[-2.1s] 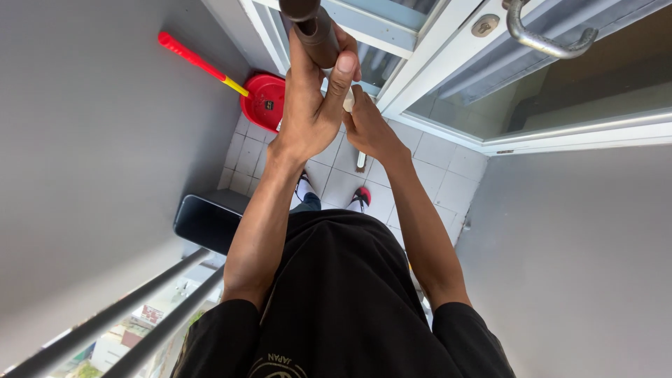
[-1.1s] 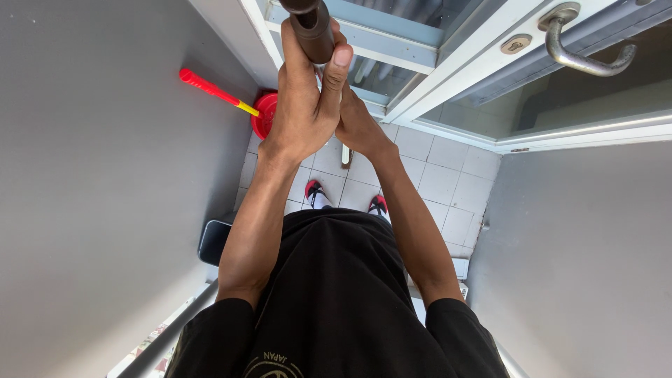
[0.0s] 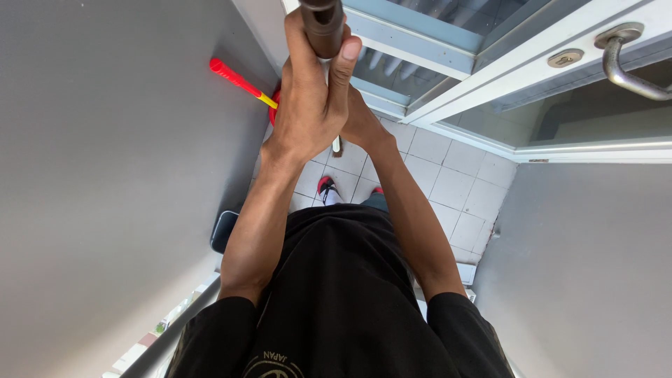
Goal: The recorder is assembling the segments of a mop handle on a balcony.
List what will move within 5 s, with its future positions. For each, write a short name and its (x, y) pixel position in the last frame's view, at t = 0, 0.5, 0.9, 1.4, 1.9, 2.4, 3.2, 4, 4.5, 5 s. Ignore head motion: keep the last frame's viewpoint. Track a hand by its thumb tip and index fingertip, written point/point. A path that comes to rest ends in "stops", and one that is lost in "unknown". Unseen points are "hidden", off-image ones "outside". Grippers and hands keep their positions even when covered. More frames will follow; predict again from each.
white long-handled broom with brown cap: (326, 67) (361, 82) (387, 103) (403, 118) (395, 129) (361, 104) (322, 67) (288, 49) (301, 51) (334, 81)
left hand: (354, 52)/(331, 26) (403, 76)/(372, 33) (444, 101)/(414, 67) (468, 123)/(442, 98) (457, 129)/(431, 112) (414, 93)/(391, 79) (353, 37)/(332, 24) (304, 14)/outside (318, 24)/outside (375, 63)/(309, 4)
right hand: (313, 106)/(318, 85) (337, 123)/(336, 105) (362, 133)/(362, 116) (405, 141)/(396, 104) (397, 145)/(383, 116) (373, 132)/(360, 109) (319, 112)/(314, 86) (292, 100)/(290, 75) (294, 102)/(297, 60) (319, 114)/(316, 73)

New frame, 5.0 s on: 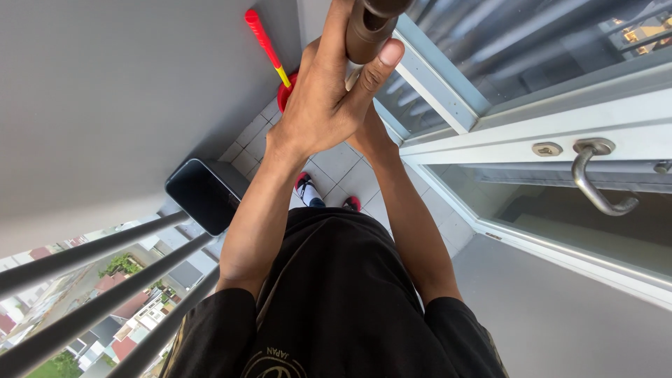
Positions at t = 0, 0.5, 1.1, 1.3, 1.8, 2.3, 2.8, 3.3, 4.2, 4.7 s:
white long-handled broom with brown cap: (353, 71) (371, 110) (376, 112) (375, 99) (353, 54) (340, 21) (337, 13) outside (224, 94) (178, 107)
left hand: (394, 60)/outside (425, 108)/(406, 67) (425, 108)/(409, 97) (424, 90)/(410, 76) (395, 28)/outside outside outside outside (228, 107)/(201, 83) (180, 120)/(151, 102)
right hand: (325, 100)/(339, 64) (350, 132)/(355, 107) (372, 142)/(371, 116) (369, 132)/(367, 105) (339, 100)/(340, 73) (317, 73)/(322, 46) (314, 63)/(325, 32) (286, 61)/(285, 26) (241, 123)/(231, 102) (204, 127)/(192, 114)

